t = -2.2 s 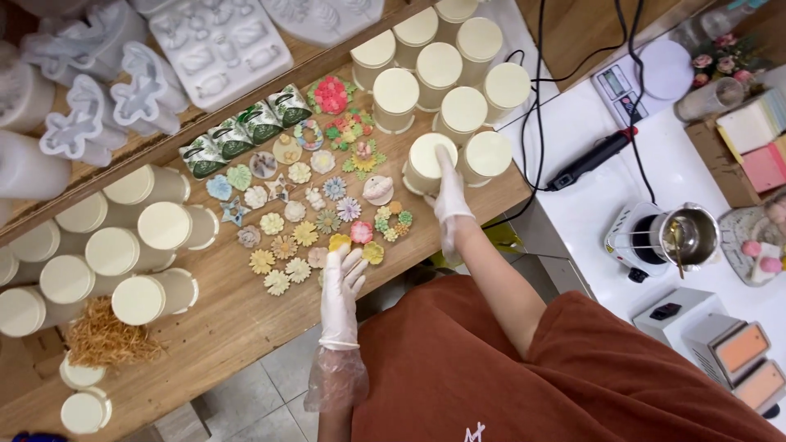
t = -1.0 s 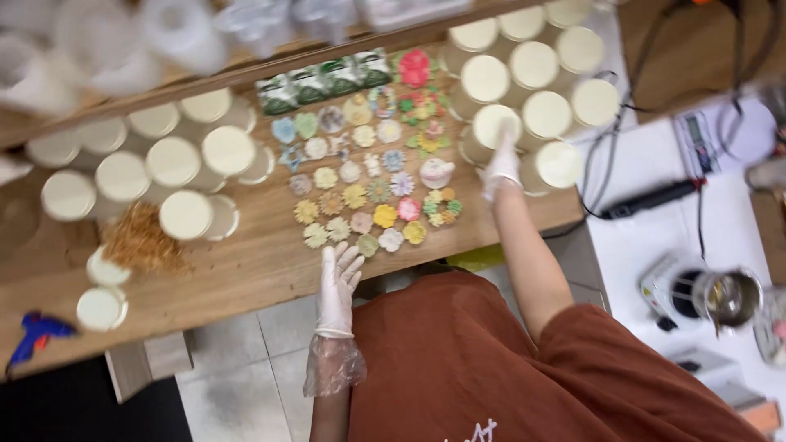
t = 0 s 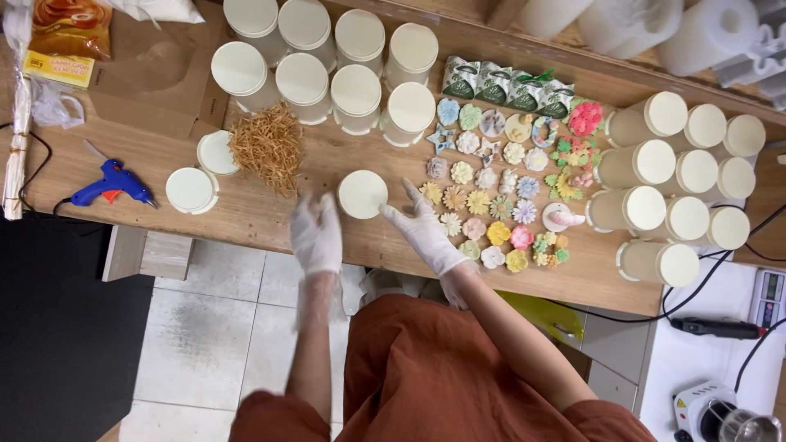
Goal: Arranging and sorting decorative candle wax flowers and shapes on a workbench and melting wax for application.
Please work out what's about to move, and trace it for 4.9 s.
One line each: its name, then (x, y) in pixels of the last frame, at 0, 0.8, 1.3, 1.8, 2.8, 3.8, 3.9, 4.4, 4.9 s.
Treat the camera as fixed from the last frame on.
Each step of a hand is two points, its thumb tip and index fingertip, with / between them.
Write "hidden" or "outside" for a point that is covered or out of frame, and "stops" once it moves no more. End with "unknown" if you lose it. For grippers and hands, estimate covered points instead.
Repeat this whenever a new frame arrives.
clear cylindrical container with cream lid: (362, 195) (346, 275) (487, 248) (612, 246) (603, 200) (618, 229) stops
small gold spoon: (780, 387) (780, 387) (780, 387) (780, 387) (780, 387) (780, 387) (780, 387) (780, 387) (757, 376)
left hand: (329, 196)/(310, 187) (314, 265)/(345, 251) (444, 218)/(450, 213) (564, 251)/(540, 256) (578, 237)/(561, 241) (573, 269)/(572, 286) (576, 280)/(572, 297) (576, 305)/(564, 315) (636, 303)/(621, 308)
right hand: (383, 209)/(403, 178) (343, 274)/(354, 242) (512, 252)/(498, 220) (630, 245)/(609, 246) (618, 195)/(595, 204) (629, 297)/(608, 295) (630, 314)/(609, 311) (712, 368)/(709, 370) (727, 373)/(724, 370)

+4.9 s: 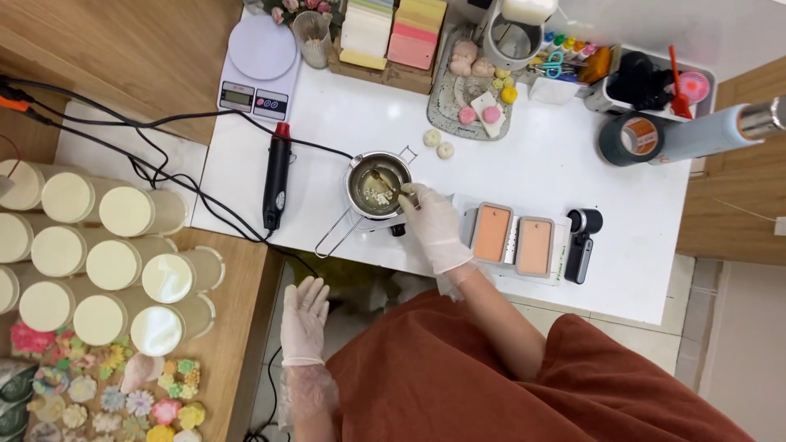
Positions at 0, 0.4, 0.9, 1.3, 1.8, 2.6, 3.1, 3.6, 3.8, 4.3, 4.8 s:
small gold spoon: (393, 190) (391, 154) (376, 148) (395, 132) (399, 144) (394, 148) (397, 140) (394, 135) (391, 135) (388, 138) (380, 128)
left hand: (288, 289)/(312, 278) (273, 249)/(293, 240) (275, 224)/(294, 217) (267, 221)/(287, 215) (267, 220)/(287, 214) (270, 213)/(289, 209) (269, 216)/(289, 209) (269, 218)/(288, 211) stops
right hand: (400, 201)/(404, 191) (387, 146)/(397, 138) (375, 146)/(378, 148) (400, 139)/(398, 139) (408, 145)/(409, 142) (401, 143)/(401, 146) (401, 137)/(401, 140) (397, 130)/(398, 135) (397, 122)/(397, 128) (394, 125)/(390, 137) (382, 126)/(379, 136)

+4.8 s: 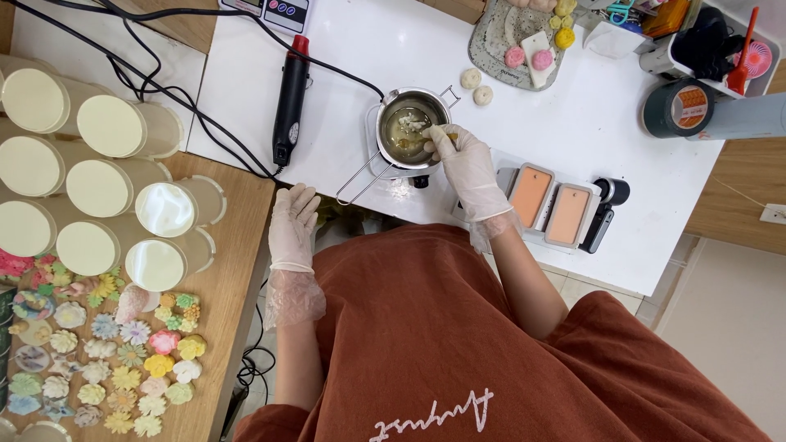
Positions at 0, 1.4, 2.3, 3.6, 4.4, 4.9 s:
small gold spoon: (429, 133) (415, 162) (410, 166) (414, 144) (404, 150) (427, 152)
right hand: (431, 130)/(424, 138) (419, 166)/(418, 161) (410, 190)/(407, 179) (435, 131)/(423, 141) (429, 133)/(417, 145) (463, 143)/(446, 148)

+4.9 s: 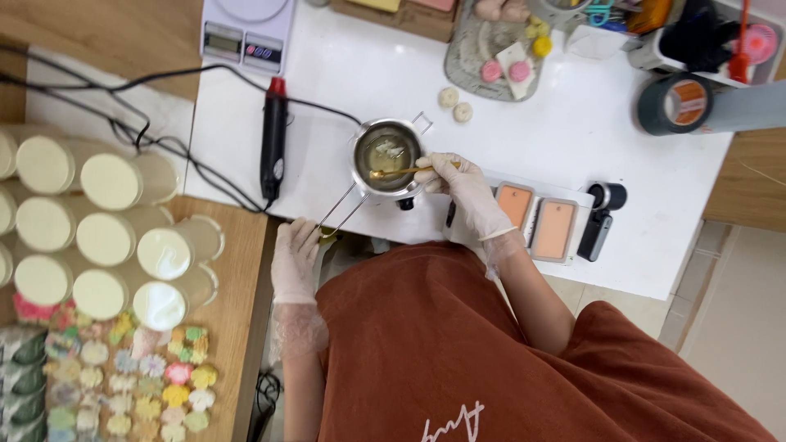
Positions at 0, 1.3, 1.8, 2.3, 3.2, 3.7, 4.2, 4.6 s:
small gold spoon: (403, 171) (617, 72) (453, 176) (426, 183) (413, 183) stops
left hand: (278, 227)/(300, 218) (273, 252)/(292, 247) (281, 236)/(302, 229) (277, 233)/(299, 226) (280, 224)/(302, 218) (279, 226)/(302, 220) (274, 230)/(298, 222) (271, 232)/(294, 224)
right hand: (437, 158)/(421, 164) (645, 53)/(634, 53) (501, 167)/(484, 172) (437, 185)/(434, 185) (420, 188)/(421, 185) (415, 187)/(421, 183) (416, 178)/(423, 179) (425, 165)/(421, 178)

